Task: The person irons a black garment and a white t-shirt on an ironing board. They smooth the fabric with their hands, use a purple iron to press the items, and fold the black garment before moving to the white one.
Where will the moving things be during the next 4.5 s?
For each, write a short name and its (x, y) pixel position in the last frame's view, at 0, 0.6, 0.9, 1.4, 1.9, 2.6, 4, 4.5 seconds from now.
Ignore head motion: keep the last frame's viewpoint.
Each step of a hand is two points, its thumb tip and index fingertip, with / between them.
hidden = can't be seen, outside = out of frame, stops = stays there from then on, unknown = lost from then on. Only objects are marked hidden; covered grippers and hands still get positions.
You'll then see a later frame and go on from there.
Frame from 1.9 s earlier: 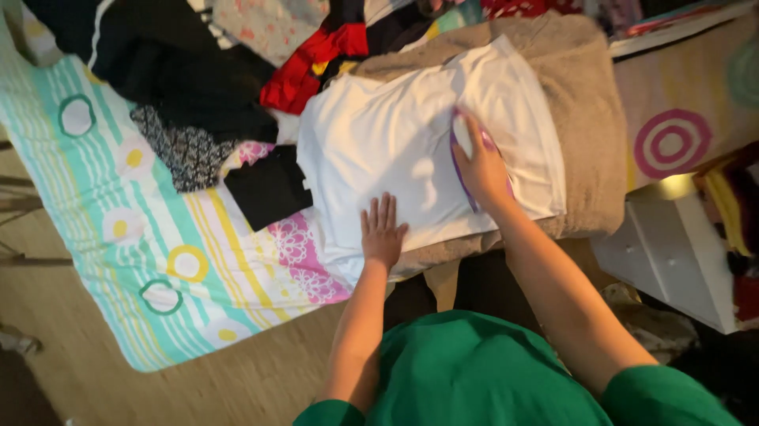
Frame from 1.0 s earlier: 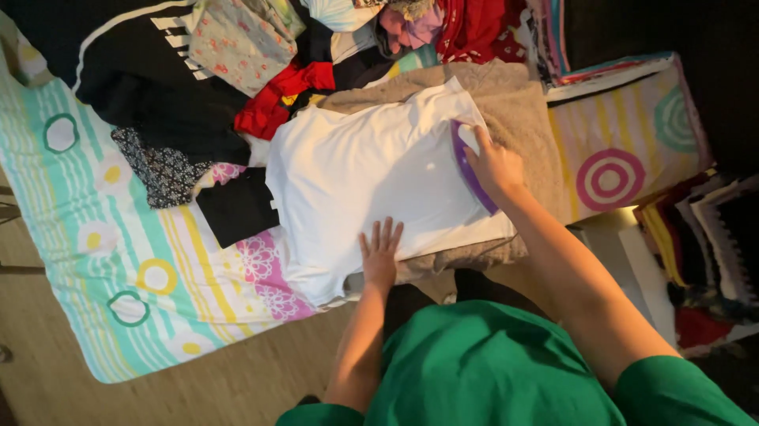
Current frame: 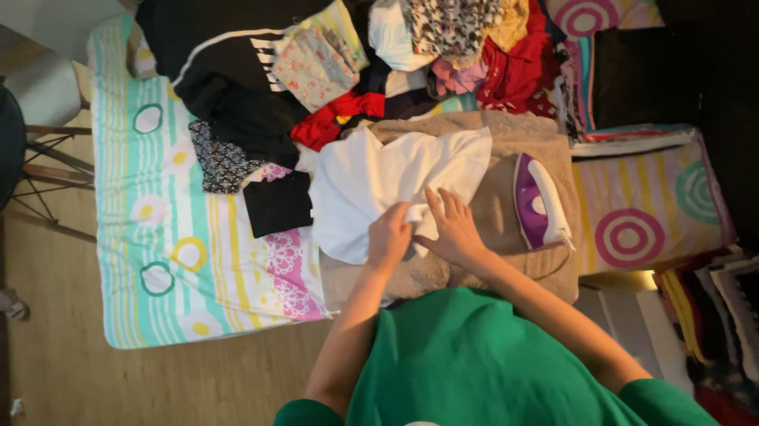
white t-shirt: (389, 187) (403, 183) (415, 205) (413, 234) (413, 234) (396, 216) stops
purple and white iron: (540, 205) (540, 205) (540, 205) (540, 205) (540, 205) (530, 203) (477, 222) (477, 197)
left hand: (404, 220)/(407, 203) (336, 222)/(338, 197) (352, 251)/(361, 238) (392, 244)/(383, 222) (376, 193)/(373, 187) (363, 197)/(352, 180) (384, 216)/(363, 194) (381, 220)/(359, 198)
right hand: (419, 242)/(431, 190) (453, 221)/(459, 208) (485, 258)/(488, 254) (464, 227)/(467, 209) (481, 176)/(484, 171) (502, 176)/(524, 170) (450, 199)/(454, 175) (457, 176)/(459, 151)

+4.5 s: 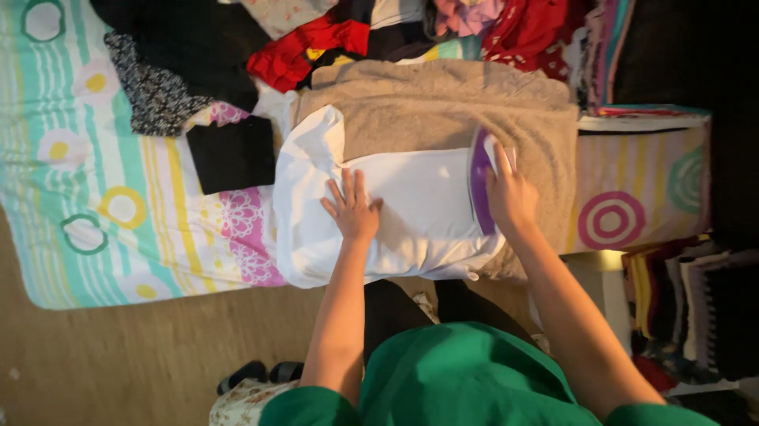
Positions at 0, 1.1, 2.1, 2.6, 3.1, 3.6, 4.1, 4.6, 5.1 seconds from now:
white t-shirt: (397, 211) (392, 212) (396, 229) (410, 214) (403, 219) (414, 213) stops
purple and white iron: (490, 180) (593, 220) (446, 210) (334, 177) (393, 199) (327, 229) (373, 259) (335, 246) (389, 238)
left hand: (382, 202)/(358, 173) (502, 191)/(501, 182) (307, 177)/(296, 177) (298, 183)/(295, 184) (304, 195)/(293, 192) (303, 252)/(299, 248) (299, 263)/(293, 261) (293, 186)/(287, 178) (314, 203)/(304, 203)
right hand: (489, 172)/(498, 142) (605, 237)/(630, 219) (438, 223)/(432, 197) (308, 182)/(315, 158) (370, 204)/(381, 182) (303, 246)/(305, 221) (358, 283)/(353, 258) (319, 263)/(316, 235) (381, 242)/(401, 214)

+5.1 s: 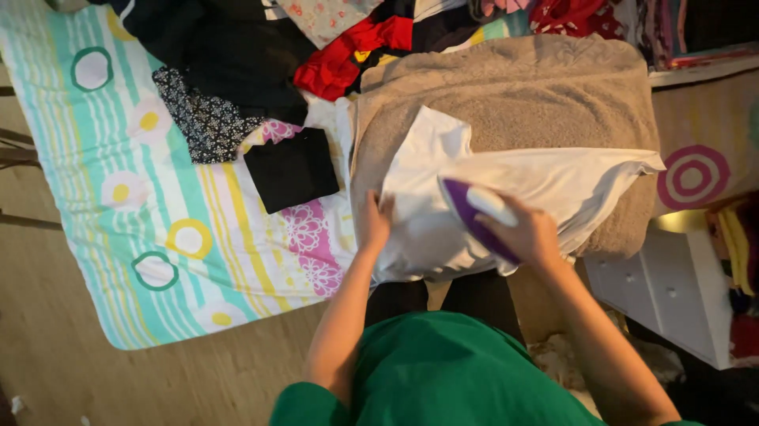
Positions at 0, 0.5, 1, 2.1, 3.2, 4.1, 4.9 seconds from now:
white t-shirt: (498, 195) (493, 211) (496, 213) (511, 274) (526, 319) (516, 278) (553, 338)
purple and white iron: (486, 215) (432, 184) (447, 165) (583, 169) outside stops
left hand: (390, 197)/(378, 199) (392, 221)/(387, 218) (394, 223)/(388, 227) (436, 182)/(440, 180) outside/(596, 392) (463, 196)/(450, 140) (494, 266)/(492, 185)
right hand: (478, 220)/(493, 189) (429, 195)/(430, 167) (433, 170)/(445, 149) (560, 145)/(580, 118) (448, 268)/(491, 220) (530, 203)/(492, 190) (452, 269)/(603, 270)

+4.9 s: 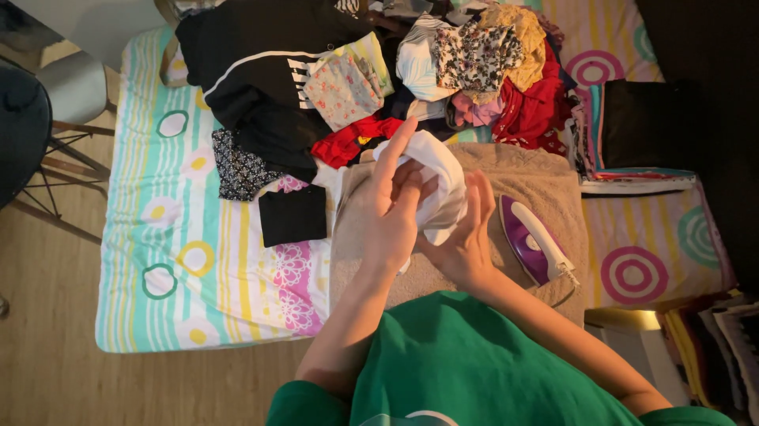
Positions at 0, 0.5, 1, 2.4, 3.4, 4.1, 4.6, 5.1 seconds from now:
white t-shirt: (433, 189) (408, 185) (413, 186) (435, 242) (435, 242) (435, 242) (435, 242) (481, 205)
purple and white iron: (534, 241) (534, 241) (534, 241) (545, 211) (486, 228) (479, 217) (542, 236) (560, 249)
left hand: (416, 179)/(411, 127) (379, 168)/(368, 139) (330, 168)/(326, 169) (449, 223)/(438, 212) (438, 225)/(433, 222) (434, 227)/(429, 217) (461, 227)/(455, 215) (503, 163)/(488, 166)
right hand: (408, 229)/(476, 189) (475, 189)/(476, 168) (506, 149)/(514, 145) (538, 225)/(557, 207) (466, 239)/(476, 220) (457, 224)/(471, 206) (536, 231)/(554, 215) (474, 253)/(497, 220)

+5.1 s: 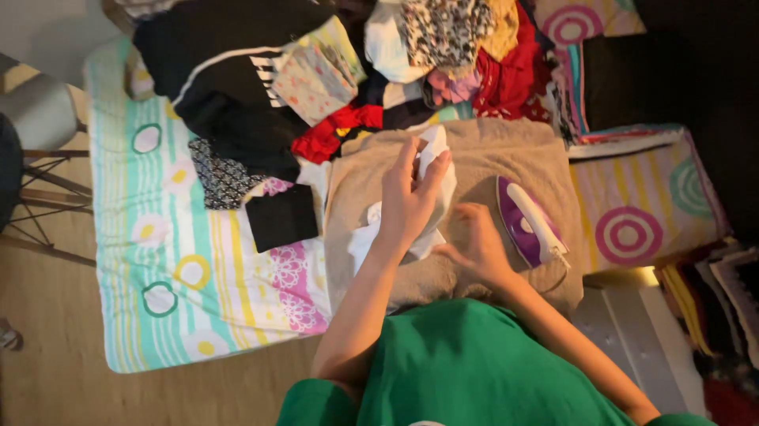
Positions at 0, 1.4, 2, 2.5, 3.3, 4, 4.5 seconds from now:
white t-shirt: (425, 201) (388, 181) (413, 209) (424, 214) (421, 205) (405, 216) (398, 165)
left hand: (445, 154)/(434, 158) (297, 158)/(302, 147) (416, 198)/(421, 207) (419, 203)/(422, 195) (411, 190)/(415, 187) (372, 196)/(358, 177) (343, 115)/(338, 109)
right hand: (440, 241)/(458, 206) (456, 182)/(457, 188) (432, 205)/(432, 212) (447, 198)/(442, 206) (471, 186)/(452, 190) (472, 207)/(462, 195) (492, 122)/(500, 119)

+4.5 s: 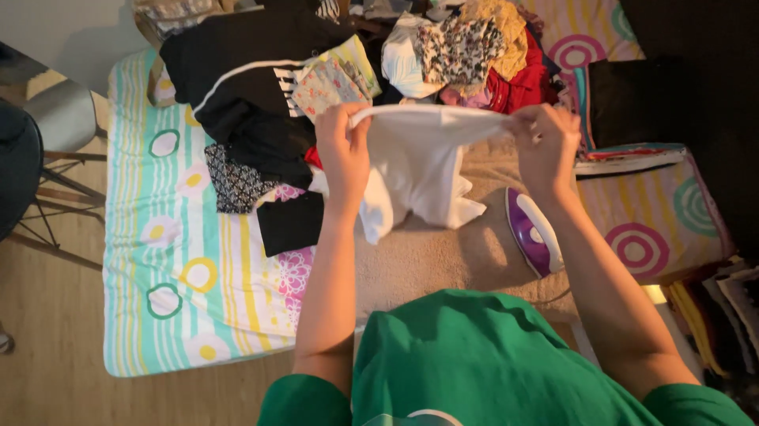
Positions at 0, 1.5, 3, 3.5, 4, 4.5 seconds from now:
white t-shirt: (417, 160) (415, 217) (421, 220) (417, 220) (434, 203) (416, 191)
purple and white iron: (535, 233) (431, 246) (479, 205) (526, 224) (528, 238) (528, 238)
left hand: (369, 116)/(366, 110) (387, 262)/(381, 264) (389, 268)/(390, 268) (385, 239)/(385, 238) (421, 200)/(428, 186) (337, 225)/(284, 186)
right hand: (501, 128)/(508, 126) (434, 273)/(445, 254) (475, 222)/(479, 205) (528, 225)/(528, 207) (453, 236)/(462, 195) (528, 176)/(515, 160)

